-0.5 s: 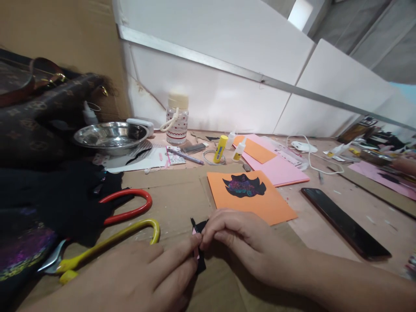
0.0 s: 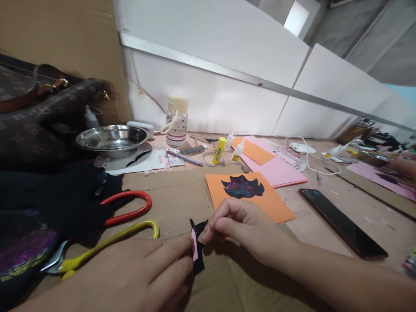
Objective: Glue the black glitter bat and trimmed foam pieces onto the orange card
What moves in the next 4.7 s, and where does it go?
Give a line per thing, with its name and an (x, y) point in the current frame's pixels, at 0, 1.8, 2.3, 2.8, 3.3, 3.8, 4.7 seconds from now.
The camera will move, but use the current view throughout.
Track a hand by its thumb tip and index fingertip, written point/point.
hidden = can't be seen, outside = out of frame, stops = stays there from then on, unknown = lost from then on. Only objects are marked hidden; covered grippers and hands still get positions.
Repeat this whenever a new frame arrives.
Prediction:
black cutout with pink strip: (197, 245) (197, 243) (196, 246) (194, 241) (194, 241) (201, 247) (202, 254)
right hand: (203, 223)/(215, 229) (201, 276)/(215, 270) (197, 273)/(198, 270) (197, 263)/(198, 269) (191, 264)/(194, 265) (192, 246)/(208, 244) (186, 246)/(204, 239)

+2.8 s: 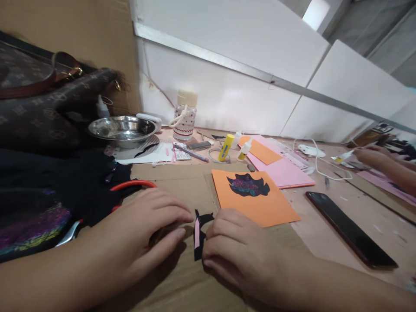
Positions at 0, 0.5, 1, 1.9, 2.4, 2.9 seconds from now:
black cutout with pink strip: (198, 233) (198, 233) (206, 239) (206, 246) (197, 248) (210, 270)
left hand: (184, 226)/(195, 229) (182, 230)/(195, 234) (195, 258)/(199, 267) (206, 250)/(192, 269) (186, 227)/(190, 217) (209, 244)/(192, 281)
right hand: (201, 254)/(202, 260) (195, 255)/(197, 256) (201, 235)/(213, 237) (194, 235)/(209, 232) (209, 248)/(198, 260) (222, 282)/(213, 279)

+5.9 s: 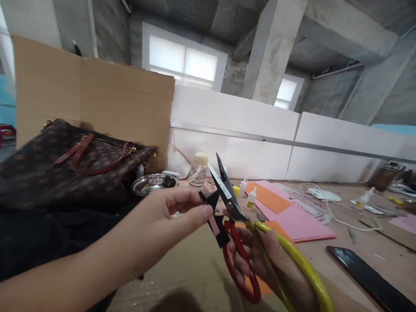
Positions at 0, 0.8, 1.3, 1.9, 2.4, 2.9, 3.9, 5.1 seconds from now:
black cutout with pink strip: hidden (242, 260) (223, 204) (238, 237) (242, 254) (234, 218) (216, 211) (215, 219)
scissors with red and yellow handles: (247, 231) (275, 245) (268, 234) (279, 246) (271, 247) (272, 239) (244, 244) (242, 250)
right hand: (265, 239)/(232, 243) (246, 264)/(243, 233) (255, 243)/(243, 230) (253, 252)/(245, 231) (237, 262)/(241, 236) (260, 257)/(242, 237) (247, 258)/(233, 257) (233, 291)/(228, 261)

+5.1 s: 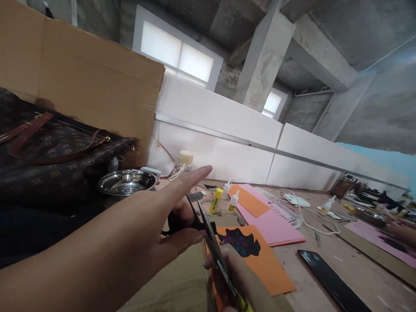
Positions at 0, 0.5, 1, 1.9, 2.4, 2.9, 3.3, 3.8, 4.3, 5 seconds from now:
black cutout with pink strip: (192, 225) (192, 225) (192, 225) (192, 225) (192, 225) (191, 224) (191, 223) (196, 259) (206, 285) (218, 246)
scissors with red and yellow handles: (219, 259) (219, 259) (220, 259) (220, 259) (219, 259) (219, 258) (219, 257) (235, 260) (242, 265) (257, 257)
left hand: (192, 216)/(204, 171) (191, 219)/(209, 177) (191, 217)/(210, 175) (191, 213)/(206, 168) (190, 213)/(208, 169) (191, 212)/(208, 169) (193, 216)/(210, 170) (198, 261)/(223, 209) (220, 298)/(238, 268) (232, 253)/(228, 272)
right hand: (205, 308)/(203, 271) outside/(205, 274) outside/(204, 276) outside/(202, 278) outside/(203, 278) outside/(202, 278) outside/(205, 281) (235, 276)/(209, 255) (216, 296)/(209, 245) (230, 256)/(229, 233)

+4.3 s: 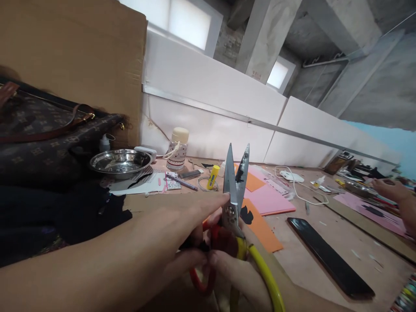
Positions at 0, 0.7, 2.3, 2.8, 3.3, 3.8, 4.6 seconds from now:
black cutout with pink strip: (199, 248) (211, 215) (208, 176) (206, 176) (207, 188) (200, 182) (200, 179)
scissors with red and yellow handles: (234, 231) (249, 224) (233, 223) (221, 229) (220, 232) (218, 231) (217, 230)
left hand: (212, 257)/(231, 233) (224, 221)/(221, 236) (217, 189)/(193, 203) (222, 186)/(205, 198) (219, 199)/(208, 214) (210, 195)/(194, 208) (203, 191)/(190, 204)
right hand: (207, 257)/(203, 215) (223, 223)/(224, 205) (214, 248)/(210, 222) (197, 278)/(202, 233) (195, 284)/(199, 234) (189, 263)/(193, 232) (191, 266)/(197, 235)

